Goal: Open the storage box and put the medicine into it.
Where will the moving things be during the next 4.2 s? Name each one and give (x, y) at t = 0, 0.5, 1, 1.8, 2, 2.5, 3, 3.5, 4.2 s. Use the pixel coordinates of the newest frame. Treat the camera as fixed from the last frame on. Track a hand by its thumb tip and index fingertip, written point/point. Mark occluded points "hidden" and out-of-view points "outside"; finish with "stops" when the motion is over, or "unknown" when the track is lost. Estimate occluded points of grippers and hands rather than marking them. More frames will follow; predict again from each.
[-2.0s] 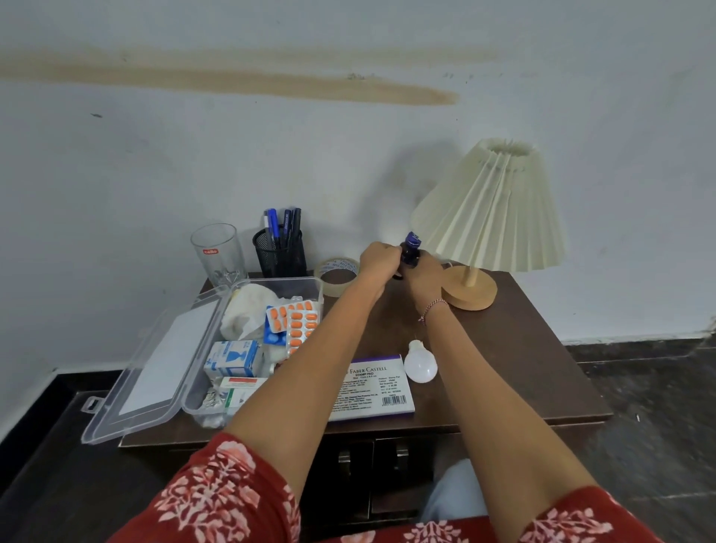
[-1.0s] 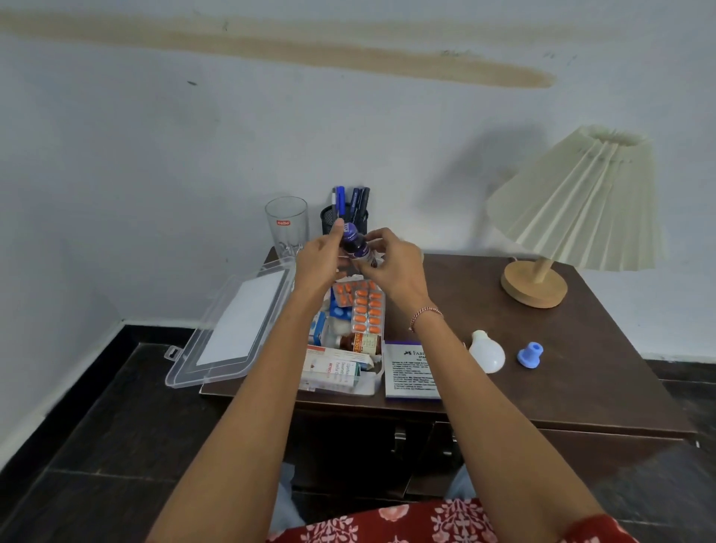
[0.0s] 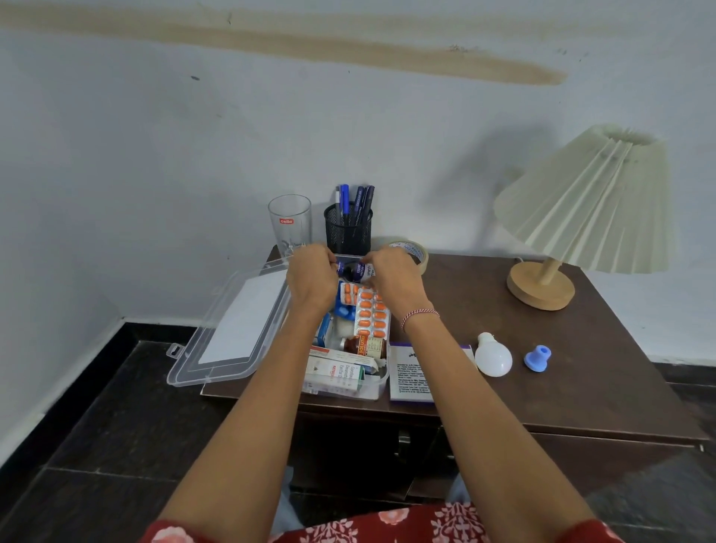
clear plastic storage box with hinged lid: (335, 330) (335, 330) (335, 330) (294, 336) (296, 341) (296, 342) (294, 350) (306, 355) (313, 328)
left hand: (331, 258)/(330, 257) (270, 258)/(235, 239) (195, 323)/(158, 305) (115, 279)/(114, 271) (127, 250)/(124, 236) (202, 199)/(185, 184) (237, 206)/(224, 198) (315, 279)/(292, 268) (310, 370)/(308, 336)
right hand: (369, 277)/(366, 257) (287, 275)/(279, 236) (217, 306)/(198, 279) (204, 229)/(187, 232) (212, 201)/(201, 209) (276, 164)/(253, 171) (323, 174)/(311, 182) (370, 219)/(356, 227) (393, 322)/(384, 318)

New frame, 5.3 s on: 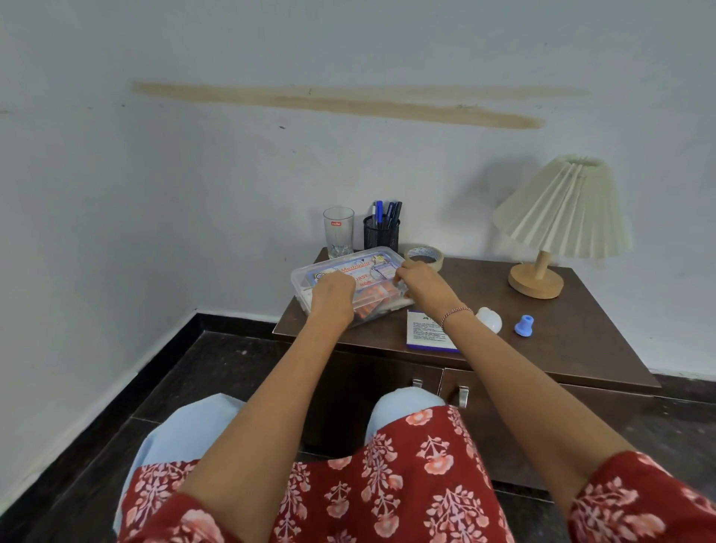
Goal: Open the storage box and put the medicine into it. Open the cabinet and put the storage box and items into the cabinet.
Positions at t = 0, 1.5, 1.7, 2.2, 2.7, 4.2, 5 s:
left brown cabinet door: (356, 386) (356, 386) (356, 386) (356, 386) (355, 399) (330, 429) (307, 448)
right brown cabinet door: (531, 431) (531, 431) (531, 431) (531, 431) (539, 423) (547, 451) (571, 511)
left hand: (346, 308)/(345, 287) (339, 304)/(342, 294) (339, 306)/(342, 296) (364, 330)/(368, 287) (413, 403)/(406, 383) (396, 436)/(377, 418) (324, 477)/(313, 426)
right hand: (410, 294)/(395, 275) (406, 284)/(390, 274) (404, 286)/(390, 274) (405, 283)/(395, 269) (472, 400)/(479, 391) (479, 414)/(498, 394) (561, 513)/(586, 460)

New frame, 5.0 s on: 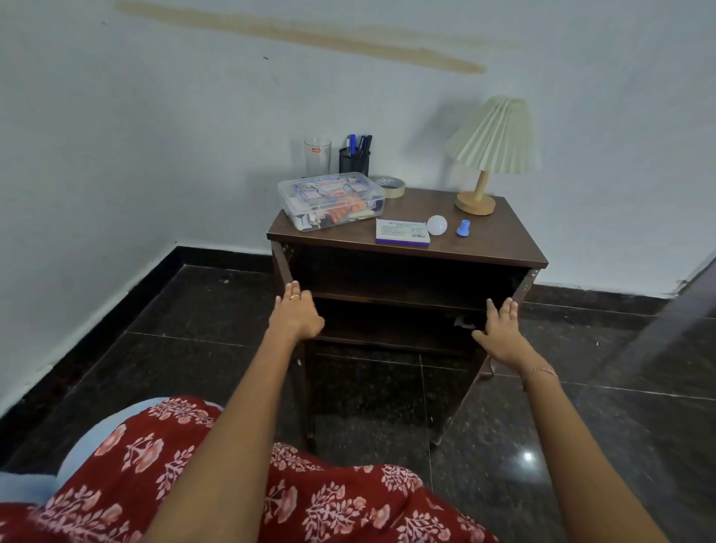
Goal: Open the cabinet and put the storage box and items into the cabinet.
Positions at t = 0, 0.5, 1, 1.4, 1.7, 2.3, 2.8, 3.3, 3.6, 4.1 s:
clear plastic storage box with hinged lid: (331, 199) (331, 199) (331, 199) (331, 199) (331, 199) (331, 199) (331, 199) (331, 199) (322, 198) (297, 217)
left brown cabinet door: (293, 336) (266, 335) (266, 334) (260, 332) (256, 334) (260, 319) stops
right brown cabinet door: (488, 358) (504, 368) (528, 388) (533, 384) (533, 384) (544, 361) stops
left hand: (317, 318)/(306, 291) (287, 319)/(273, 285) (287, 317)/(267, 284) (289, 312)/(267, 283) (298, 311)/(274, 281) (330, 302)/(309, 269) (330, 277)/(308, 246) (328, 223)/(312, 195) (314, 215)/(300, 204) (270, 221)/(246, 228)
right hand: (476, 331)/(494, 302) (490, 337)/(517, 308) (509, 350)/(542, 318) (515, 352)/(539, 316) (513, 351)/(534, 316) (453, 331)/(474, 299) (360, 292)/(368, 254) (352, 204)/(356, 189) (342, 201)/(342, 197) (322, 219)/(320, 211)

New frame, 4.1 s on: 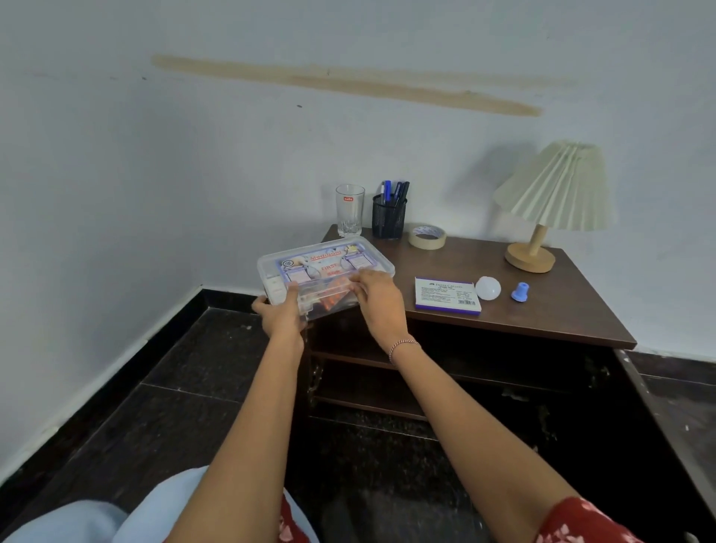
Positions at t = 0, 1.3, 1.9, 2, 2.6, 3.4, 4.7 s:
clear plastic storage box with hinged lid: (326, 277) (360, 353) (440, 386) (448, 388) (485, 372) (492, 360) (503, 351)
left hand: (295, 286)/(268, 291) (277, 361)/(287, 350) (381, 382)/(383, 372) (390, 383)/(393, 375) (438, 374)/(430, 369) (490, 388)/(482, 354) (491, 353)/(490, 347)
right hand: (353, 284)/(351, 273) (439, 365)/(427, 365) (527, 413)/(516, 421) (533, 413)/(526, 428) (553, 388)/(549, 399) (499, 386)/(516, 358) (505, 369)/(506, 346)

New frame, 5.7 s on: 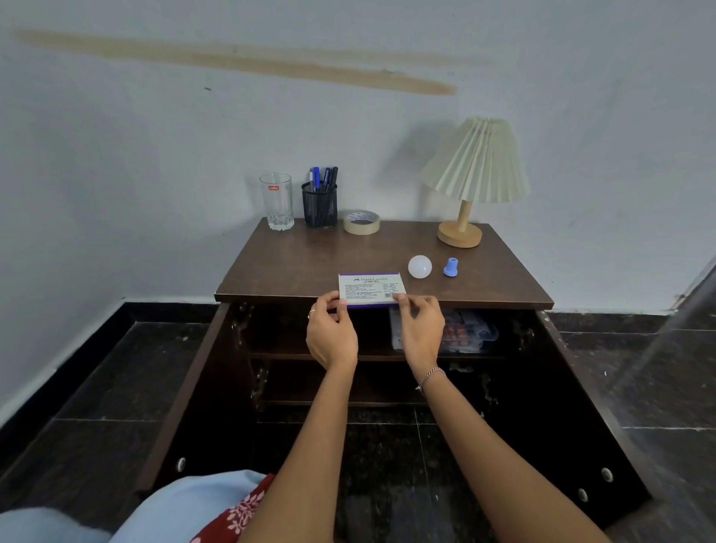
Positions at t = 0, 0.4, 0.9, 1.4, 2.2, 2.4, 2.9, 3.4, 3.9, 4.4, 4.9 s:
flat white and purple stamp pad box: (371, 290) (367, 305) (385, 330) (365, 346) (364, 340) (364, 338) (364, 330) (372, 329) stops
left hand: (339, 299)/(335, 293) (337, 325)/(326, 317) (352, 345)/(346, 336) (335, 364)/(331, 356) (338, 345)/(335, 342) (350, 348)/(349, 340) (362, 360)/(354, 335) (372, 357)/(362, 336) (397, 267)/(398, 281) (412, 265)/(404, 253) (408, 269)/(401, 257)
right hand: (402, 293)/(400, 295) (395, 320)/(402, 316) (411, 360)/(419, 358) (390, 367)/(396, 364) (392, 351)/(391, 347) (377, 354)/(378, 343) (364, 361)/(374, 336) (374, 362)/(382, 335) (418, 312)/(410, 311) (435, 270)/(436, 244) (425, 269)/(424, 253)

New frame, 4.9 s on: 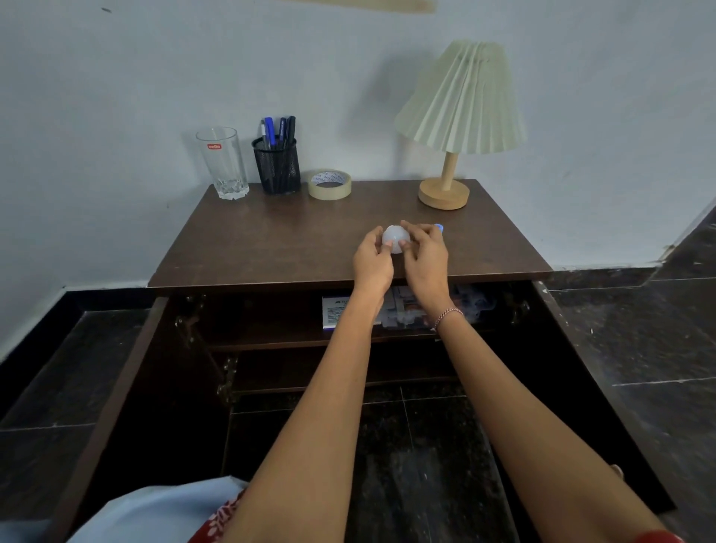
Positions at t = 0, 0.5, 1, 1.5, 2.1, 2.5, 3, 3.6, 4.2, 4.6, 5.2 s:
white light bulb: (395, 238) (367, 247) (328, 310) (318, 338) (311, 316) (311, 307) stops
left hand: (385, 241)/(376, 227) (362, 255)/(357, 236) (313, 323)/(317, 302) (296, 352)/(308, 336) (300, 321)/(302, 314) (301, 315)/(300, 307) (294, 321)/(291, 308) (286, 331)/(288, 319) (334, 294)/(343, 281) (393, 239)/(405, 230) (427, 233)/(427, 227)
right hand: (405, 240)/(404, 221) (373, 257)/(380, 237) (335, 324)/(340, 298) (321, 345)/(327, 328) (317, 323)/(321, 310) (322, 313)/(324, 300) (325, 319)/(320, 305) (317, 325)/(313, 310) (372, 296)/(362, 280) (448, 247)/(437, 231) (446, 238)/(446, 223)

